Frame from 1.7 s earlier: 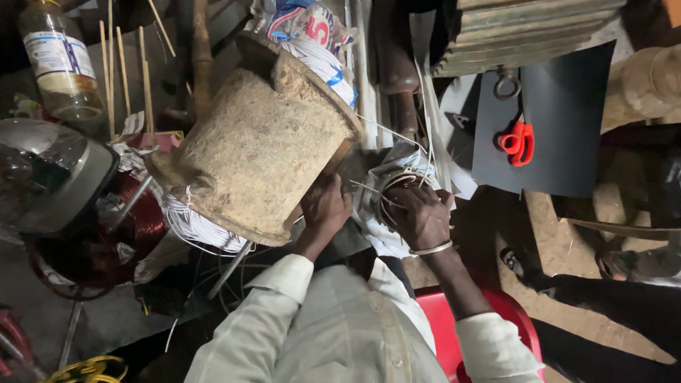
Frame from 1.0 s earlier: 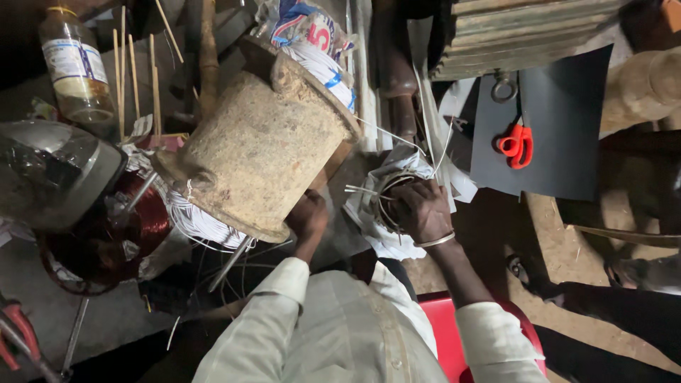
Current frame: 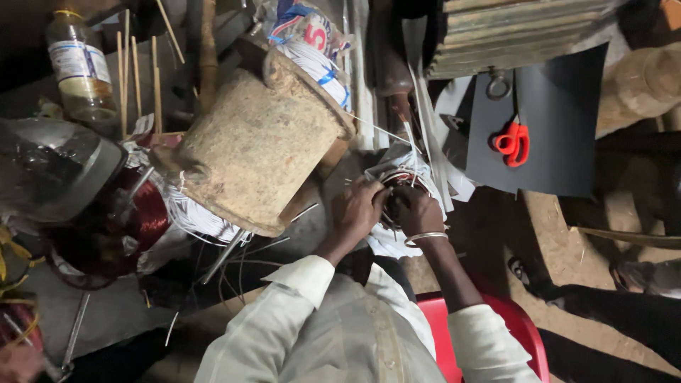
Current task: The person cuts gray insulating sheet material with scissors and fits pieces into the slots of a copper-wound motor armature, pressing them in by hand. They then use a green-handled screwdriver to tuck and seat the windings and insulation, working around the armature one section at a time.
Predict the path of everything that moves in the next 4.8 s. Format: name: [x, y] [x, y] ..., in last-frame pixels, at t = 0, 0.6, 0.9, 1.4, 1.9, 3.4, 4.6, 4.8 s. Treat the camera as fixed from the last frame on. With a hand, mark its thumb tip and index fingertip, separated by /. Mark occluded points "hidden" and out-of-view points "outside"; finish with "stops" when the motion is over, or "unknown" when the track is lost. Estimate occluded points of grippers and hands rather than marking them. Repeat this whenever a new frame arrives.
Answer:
left hand: [388, 190]/[382, 186] [384, 188]/[376, 183] [383, 179]/[364, 146] [387, 237]/[390, 223] [356, 256]/[354, 254] [361, 208]/[369, 201] [357, 199]/[361, 183] [364, 199]/[363, 190]
right hand: [399, 200]/[395, 188] [418, 204]/[423, 195] [415, 164]/[421, 144] [419, 239]/[415, 231] [402, 267]/[397, 247] [391, 220]/[389, 211] [383, 199]/[388, 194] [385, 192]/[391, 191]

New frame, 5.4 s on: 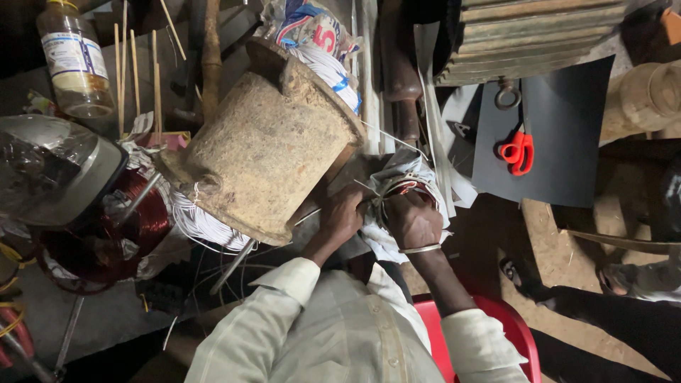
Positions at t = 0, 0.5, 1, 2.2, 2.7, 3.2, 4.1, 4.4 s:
left hand: [362, 204]/[367, 194] [369, 204]/[373, 197] [373, 203]/[373, 197] [375, 225]/[373, 229] [366, 199]/[373, 201] [367, 190]/[366, 191] [369, 195]/[369, 193] [374, 204]/[375, 194]
right hand: [388, 207]/[391, 202] [393, 201]/[395, 197] [385, 204]/[391, 204] [398, 244]/[390, 232] [402, 204]/[407, 202] [405, 209]/[407, 201] [395, 206]/[399, 199] [398, 202]/[402, 197]

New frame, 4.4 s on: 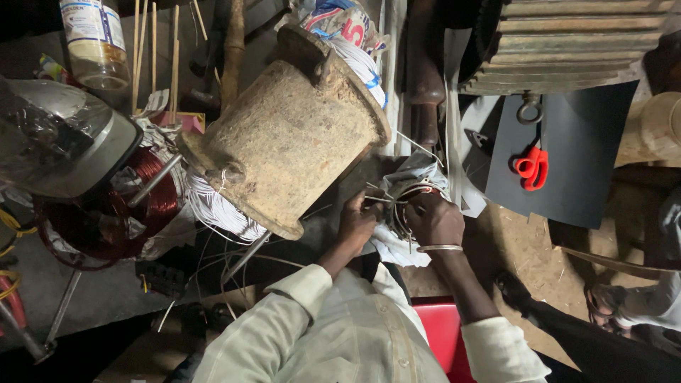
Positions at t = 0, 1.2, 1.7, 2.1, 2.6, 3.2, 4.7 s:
copper-wound motor stator with white leads: [413, 206] [412, 204] [416, 205] [416, 208] [421, 206] [418, 205] [392, 228]
left hand: [383, 206]/[384, 196] [355, 193]/[350, 182] [341, 193]/[330, 174] [338, 199]/[322, 183] [405, 240]/[415, 214] [397, 234]/[406, 225] [371, 212]/[367, 217]
right hand: [408, 206]/[412, 202] [413, 218]/[414, 205] [407, 220]/[411, 207] [439, 235]/[434, 217] [429, 238]/[424, 223] [425, 251]/[416, 233] [429, 230]/[416, 224]

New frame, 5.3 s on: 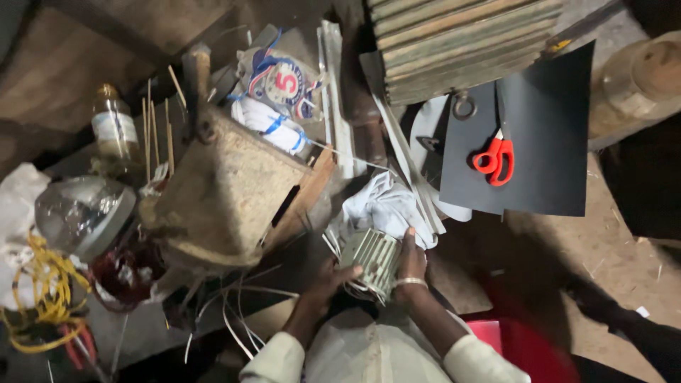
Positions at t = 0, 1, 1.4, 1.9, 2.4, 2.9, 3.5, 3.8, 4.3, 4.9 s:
copper-wound motor stator with white leads: [371, 262] [371, 258] [377, 261] [362, 260] [374, 254] [370, 238] [374, 218] [371, 216] [378, 215] [383, 214]
left hand: [356, 272]/[360, 256] [313, 213]/[354, 223] [319, 214]/[361, 226] [338, 232]/[367, 238] [350, 249]/[361, 248] [352, 208]/[359, 220] [343, 263]/[345, 263] [362, 262]/[356, 252] [372, 254]/[367, 236] [374, 242]/[368, 239]
right hand: [414, 228]/[397, 235] [464, 268]/[420, 255] [468, 262]/[425, 256] [437, 273]/[404, 251] [404, 226]/[384, 226] [405, 206]/[377, 215] [404, 252]/[409, 240] [378, 252]/[372, 237] [383, 246]/[383, 233] [389, 251]/[387, 232]

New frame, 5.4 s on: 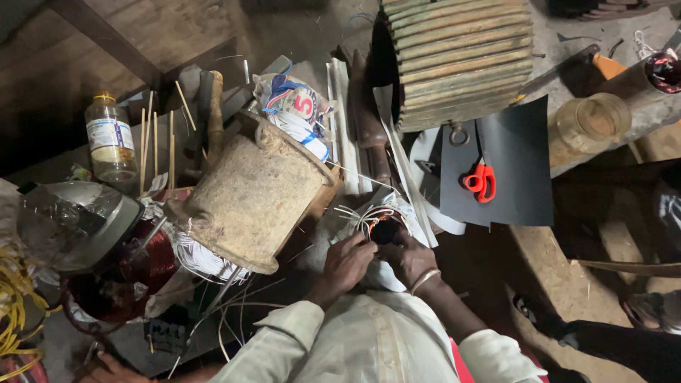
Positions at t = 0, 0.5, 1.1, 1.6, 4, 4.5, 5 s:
left hand: [373, 251]/[374, 248] [374, 243]/[370, 227] [375, 229]/[382, 218] [379, 217]/[378, 208] [38, 375]/outside [112, 358]/[87, 373] outside
right hand: [390, 258]/[383, 252] [401, 230]/[404, 220] [400, 228]/[393, 215] [390, 216]/[389, 206] unknown

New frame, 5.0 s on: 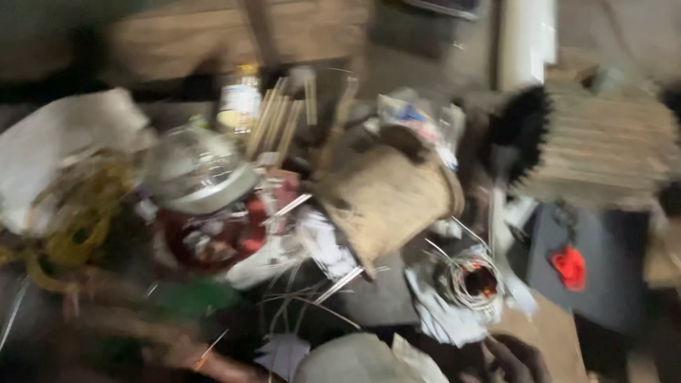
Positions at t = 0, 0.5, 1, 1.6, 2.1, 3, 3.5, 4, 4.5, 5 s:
copper-wound motor stator with white leads: [472, 282] [472, 282] [469, 286] [468, 288] [462, 291] [463, 288] [465, 288] [472, 282] stops
green-handled screwdriver: [197, 298] outside [560, 377] [557, 369] [521, 347] [462, 379] [518, 336] [554, 382] [494, 339] [507, 309]
left hand: [234, 342]/[205, 310] [449, 365]/[459, 340] [431, 320]/[456, 289] [434, 316]/[452, 299] [431, 303]/[441, 302] [430, 302]/[438, 296] [435, 299]/[444, 291] [446, 285]/[471, 284] [461, 280]/[469, 253] [446, 277]/[464, 269]
right hand: [451, 382]/[488, 352] outside [551, 372]/[557, 363] [541, 361]/[550, 355] [510, 339]/[510, 329] [453, 362]/[454, 356] [505, 312]/[494, 312] [528, 360]/[528, 350] [479, 314]/[469, 310] [496, 290]/[482, 290]

